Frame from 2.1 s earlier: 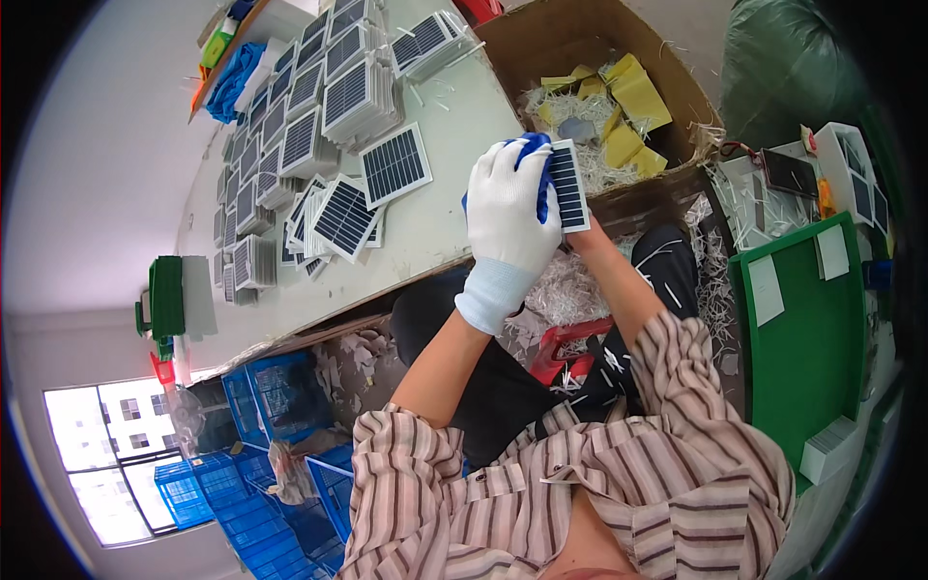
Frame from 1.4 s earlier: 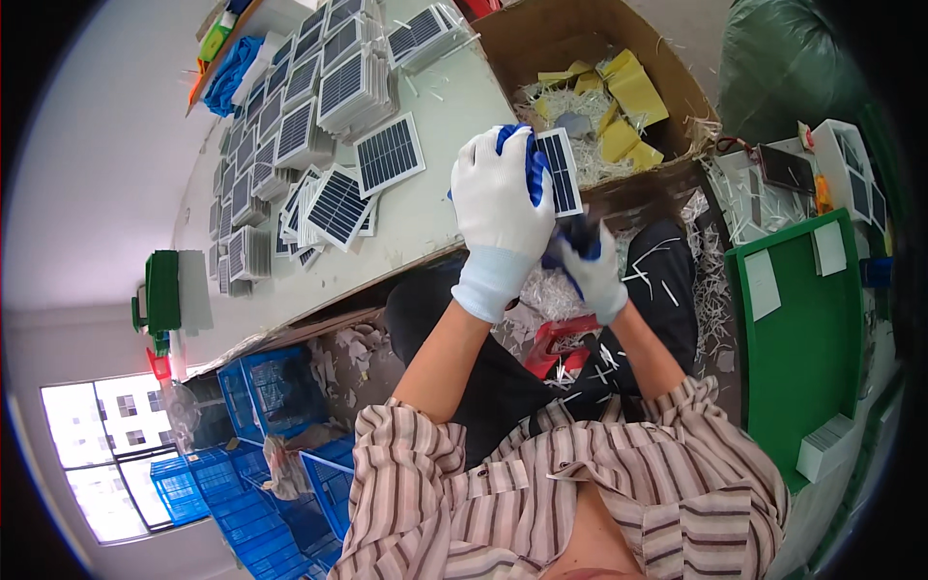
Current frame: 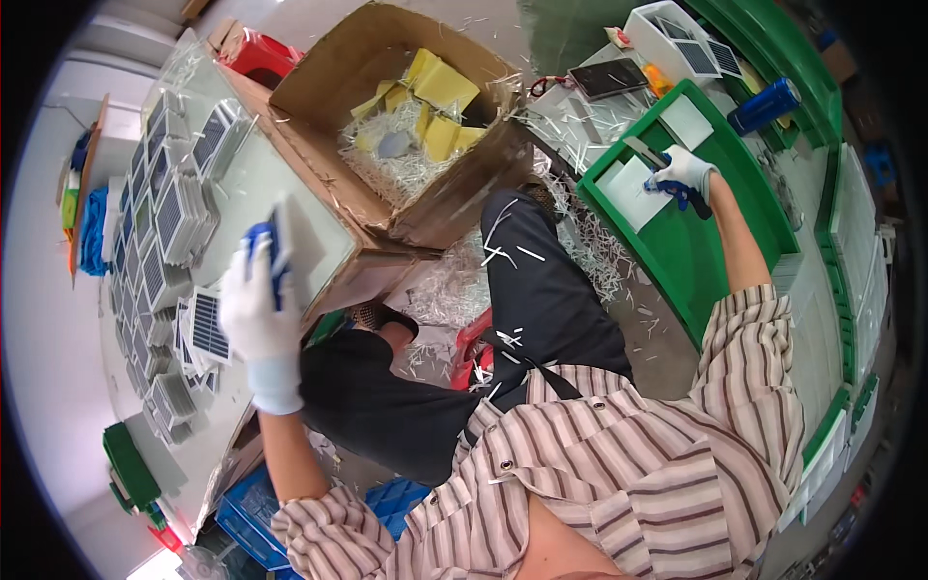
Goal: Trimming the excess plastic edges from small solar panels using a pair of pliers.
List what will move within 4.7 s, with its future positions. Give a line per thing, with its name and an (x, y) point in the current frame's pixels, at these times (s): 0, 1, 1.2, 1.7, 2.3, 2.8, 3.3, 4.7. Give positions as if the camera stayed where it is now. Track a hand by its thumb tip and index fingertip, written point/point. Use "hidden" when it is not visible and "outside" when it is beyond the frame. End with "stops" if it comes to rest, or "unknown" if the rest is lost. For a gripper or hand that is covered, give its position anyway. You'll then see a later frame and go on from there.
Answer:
black-handled trimming tool: (664, 168) (426, 250) (425, 258) (416, 242) (404, 223) (403, 223) (402, 222) (412, 238)
small white-edged solar panel: (635, 193) (602, 199) stops
small white-edged solar panel: (278, 249) (337, 232) (335, 230) (339, 223) (321, 240) (315, 238) (319, 248) (302, 246)
left hand: (282, 274)/(259, 240) (343, 232)/(324, 199) (340, 225)/(327, 193) (346, 226)/(329, 192) (327, 231)/(315, 199) (346, 231)/(324, 197) (328, 230)/(313, 206) (327, 231)/(312, 204)
right hand: (647, 184)/(657, 184) (408, 284)/(411, 278) (412, 315)/(408, 303) (357, 226)/(356, 205) (384, 264)/(379, 259) (350, 198)/(340, 200) (382, 268)/(382, 264) (385, 263)/(381, 240)

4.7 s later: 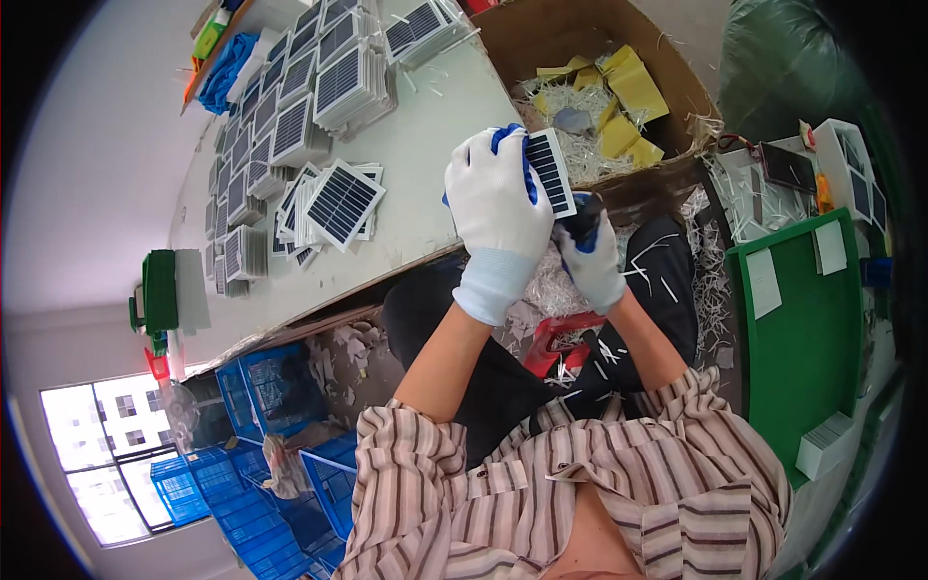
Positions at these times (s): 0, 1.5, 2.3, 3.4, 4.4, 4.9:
black-handled trimming tool: (583, 217) (791, 258) (583, 238) (592, 207) (591, 191) (566, 292)
small white-edged solar panel: (538, 175) (764, 283) stops
small white-edged solar panel: (344, 204) (502, 178) (549, 175) (549, 187) (544, 190) (547, 180)
left hand: (525, 171)/(525, 138) (491, 224)/(500, 180) (534, 172)/(529, 136) (532, 181)/(536, 143) (523, 183)/(515, 142) (527, 175)/(533, 139)
right hand: (548, 226)/(553, 204) (783, 263)/(796, 263) (555, 265)/(555, 253) (554, 222)/(551, 210) (559, 170)/(541, 169) (550, 289)/(547, 274)

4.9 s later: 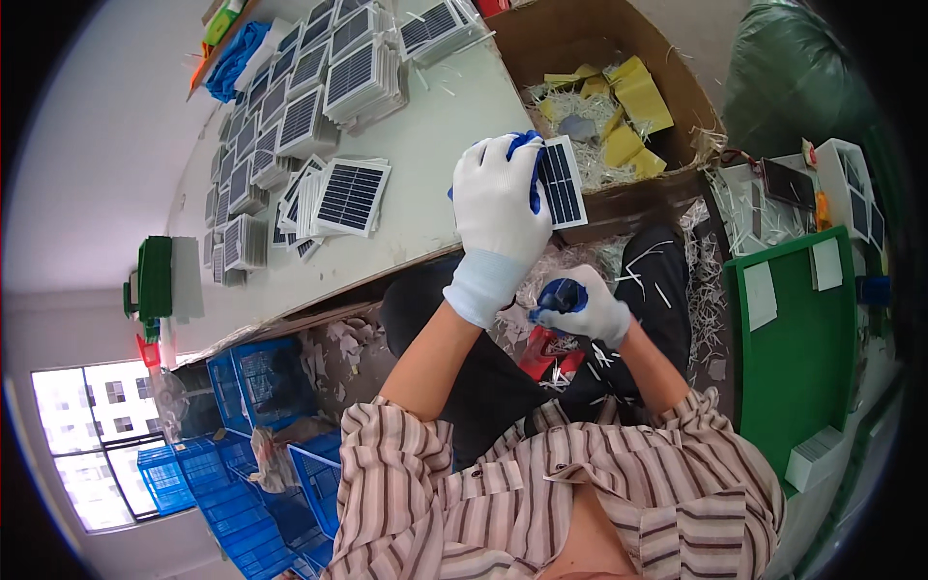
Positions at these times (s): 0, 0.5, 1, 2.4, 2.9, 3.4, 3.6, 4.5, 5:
black-handled trimming tool: (563, 296) (573, 255) (582, 217) (604, 197) (763, 272) (789, 289) (780, 250) (590, 199) (599, 180)
small white-edged solar panel: (550, 184) (553, 184) (539, 196) (542, 189) (755, 225) (767, 300) (762, 295) stops
small white-edged solar panel: (349, 196) (349, 196) (349, 196) (349, 196) (359, 186) (451, 184) (506, 178) (562, 177) (556, 172)
left hand: (529, 178)/(536, 142) (545, 190)/(535, 144) (524, 190)/(526, 146) (523, 168)/(513, 126) (365, 193)/(346, 157) (447, 192)/(450, 153) (517, 216)/(525, 176) (549, 171)/(550, 132) (530, 173)/(531, 136)
right hand: (548, 293)/(545, 277) (533, 157)/(532, 141) (549, 236)/(545, 218) (593, 201)/(582, 165) (766, 238)/(768, 261) (779, 300)/(789, 301) (764, 255)/(774, 245) (558, 199)/(563, 177) (562, 201)/(563, 194)

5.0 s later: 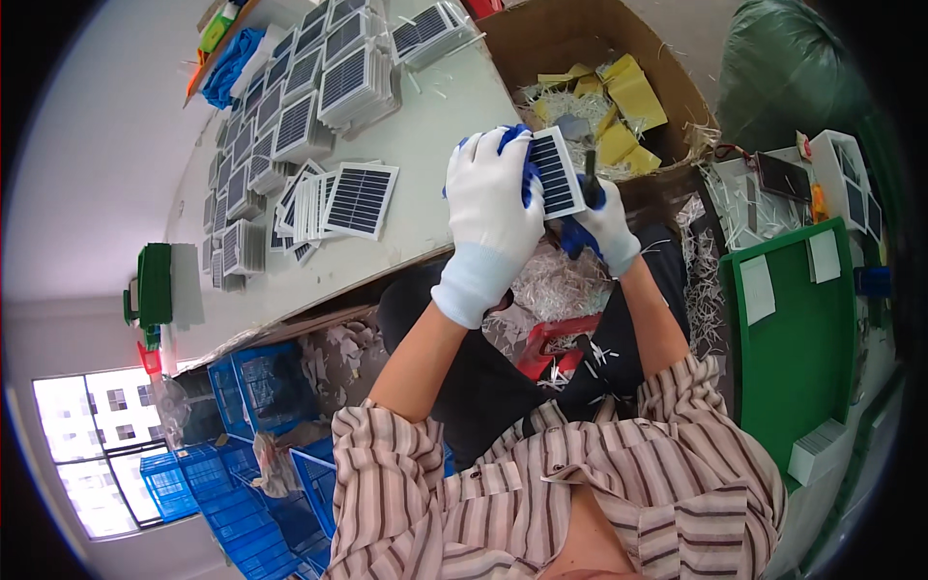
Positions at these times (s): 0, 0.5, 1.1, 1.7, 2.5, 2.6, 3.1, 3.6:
black-handled trimming tool: (592, 183) (583, 212) (595, 179) (593, 183) (591, 189) (587, 190) (596, 191) (606, 193)
left hand: (523, 177)/(523, 140) (532, 175)/(531, 143) (530, 179)/(530, 145) (539, 178)/(529, 144) (529, 181)/(530, 145) (525, 176)/(531, 145) (541, 177)/(531, 143) (537, 176)/(528, 137)
right hand: (556, 204)/(556, 197) (542, 216)/(555, 190) (563, 204)/(559, 195) (531, 188)/(547, 166) (556, 212)/(554, 201) (553, 213)/(549, 203) (541, 196)/(553, 175) (594, 196)/(584, 160)

